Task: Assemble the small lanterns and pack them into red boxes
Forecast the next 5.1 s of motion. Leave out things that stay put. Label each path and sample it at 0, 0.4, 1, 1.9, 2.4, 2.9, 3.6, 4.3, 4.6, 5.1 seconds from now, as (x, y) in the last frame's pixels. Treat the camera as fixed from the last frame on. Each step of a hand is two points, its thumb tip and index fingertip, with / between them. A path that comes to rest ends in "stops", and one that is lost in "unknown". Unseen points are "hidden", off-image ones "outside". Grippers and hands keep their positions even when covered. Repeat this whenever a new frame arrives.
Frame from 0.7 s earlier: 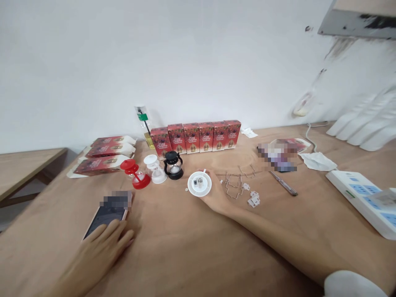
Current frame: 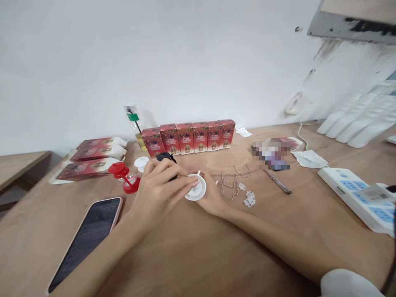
white mini lantern: (196, 187) (196, 188) (196, 186) (199, 181) (201, 179) (189, 200) (178, 189) (182, 193) stops
small white battery cover: (242, 186) (242, 186) (242, 186) (242, 186) (242, 186) (242, 186) (241, 188) (240, 186) (242, 183) (208, 192)
left hand: (193, 179)/(197, 181) (192, 183)/(191, 185) (190, 183)/(192, 186) (198, 189)/(198, 180) (197, 191)/(200, 178) (199, 201)/(193, 177) (190, 193)/(186, 178) stops
right hand: (189, 193)/(193, 174) (189, 193)/(193, 175) (188, 193)/(193, 174) (192, 190)/(194, 175) (194, 190)/(197, 174) (190, 201)/(187, 180) (242, 188)/(244, 187) (241, 187)/(243, 185) (243, 182)/(248, 188) (211, 191)/(206, 186)

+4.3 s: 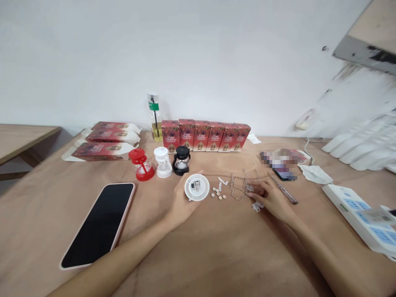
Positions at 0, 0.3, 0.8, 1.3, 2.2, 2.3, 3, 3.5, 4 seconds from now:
small white battery cover: (250, 189) (253, 186) (224, 190) (218, 172) (201, 191) (201, 191) (202, 192) (203, 193) (205, 193)
left hand: (204, 193)/(201, 175) (204, 192)/(201, 176) (203, 191)/(200, 175) (198, 190)/(198, 176) (197, 190)/(200, 177) (197, 190)/(200, 177) (199, 192)/(201, 180) (203, 196)/(201, 181) (197, 199)/(198, 177)
right hand: (250, 190)/(251, 189) (254, 185)/(256, 193) (226, 189)/(219, 184) (217, 171)/(212, 170) (204, 197)/(201, 196) (202, 198)/(201, 197) (205, 198)/(202, 195) (199, 205)/(201, 196) (204, 206)/(204, 192)

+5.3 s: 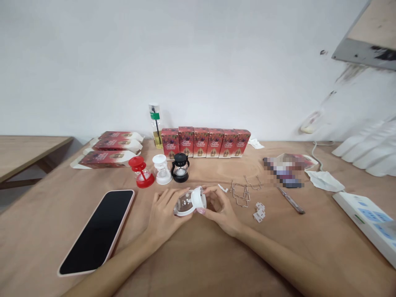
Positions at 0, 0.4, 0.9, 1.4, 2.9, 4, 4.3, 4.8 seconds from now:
small white battery cover: hidden hidden (198, 199) (193, 202) (196, 205) stops
right hand: (199, 213)/(204, 197) (198, 214)/(204, 198) (207, 205)/(210, 191) (226, 186)/(226, 188) (219, 191)/(218, 192) (220, 193)/(216, 192) (222, 195)/(218, 188) (225, 198)/(223, 197)

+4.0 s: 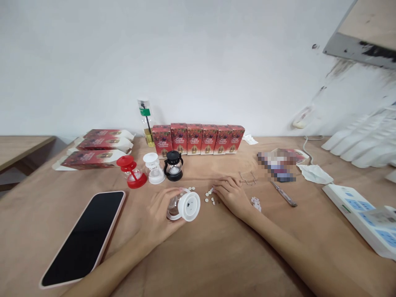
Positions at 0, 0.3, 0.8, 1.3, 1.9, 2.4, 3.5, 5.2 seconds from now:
right hand: (215, 190)/(211, 190) (217, 193)/(213, 186) (220, 195)/(218, 194) (218, 200)/(220, 205) (223, 190)/(224, 187) (227, 184)/(219, 185) (237, 200)/(233, 200) (255, 279)/(247, 282)

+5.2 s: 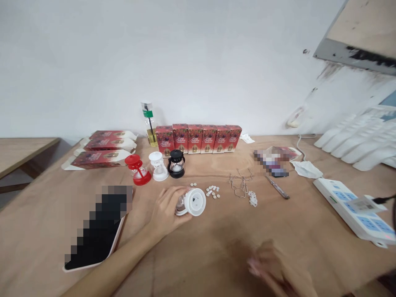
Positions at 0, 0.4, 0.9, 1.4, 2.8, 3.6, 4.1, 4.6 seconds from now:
white mini lantern: (191, 202) (187, 196) (190, 200) (190, 200) (195, 206) (174, 190) (176, 186) (185, 191)
small white battery cover: (197, 202) hidden hidden hidden hidden (168, 188) (165, 188) hidden
small white plastic tab: (251, 264) (203, 194) (204, 197) (203, 196) hidden hidden hidden hidden
bent wire lantern handle: (245, 176) (245, 176) (245, 176) (245, 176) (245, 176) (246, 175) (218, 194) (210, 207)
left hand: (190, 207)/(191, 193) (184, 199)/(188, 187) (187, 201)/(192, 189) (188, 200)/(192, 189) (195, 209)/(198, 196) (183, 192)/(168, 179) (182, 187)/(169, 181) (184, 190)/(178, 182)
right hand: (252, 259)/(245, 260) (211, 197)/(203, 198) (209, 196)/(205, 198) (208, 197)/(204, 199) (210, 203)/(213, 199) (251, 168)/(253, 173) (219, 188)/(220, 192) (215, 196)/(214, 199)

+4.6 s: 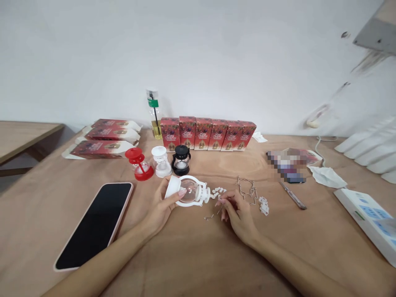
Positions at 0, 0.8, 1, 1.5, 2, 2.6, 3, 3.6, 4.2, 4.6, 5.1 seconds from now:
white mini lantern: (187, 191) (187, 190) (187, 193) (191, 196) (191, 198) (191, 198) (196, 201) (196, 202) (201, 193) (203, 205) (199, 205)
bent wire lantern handle: (215, 212) (222, 214) (218, 207) (221, 212) (219, 209) (219, 203) (219, 198) (221, 193) (222, 182) (213, 190) (199, 217)
left hand: (187, 192)/(181, 181) (185, 188)/(181, 181) (187, 189)/(186, 183) (190, 192)/(190, 184) (187, 197)/(190, 185) (186, 200)/(189, 184) (192, 203)/(189, 185) (192, 214)/(184, 191) (199, 208)/(187, 189) (204, 218)/(199, 199) (201, 224)/(191, 197)
right hand: (221, 199)/(220, 203) (225, 220)/(221, 222) (223, 214)/(216, 214) (218, 215)/(210, 217) (214, 214)/(212, 218) (212, 210)/(218, 188) (217, 211)/(217, 186) (215, 211)/(219, 182) (225, 196)/(230, 171) (229, 213)/(218, 192) (206, 287)/(194, 282)

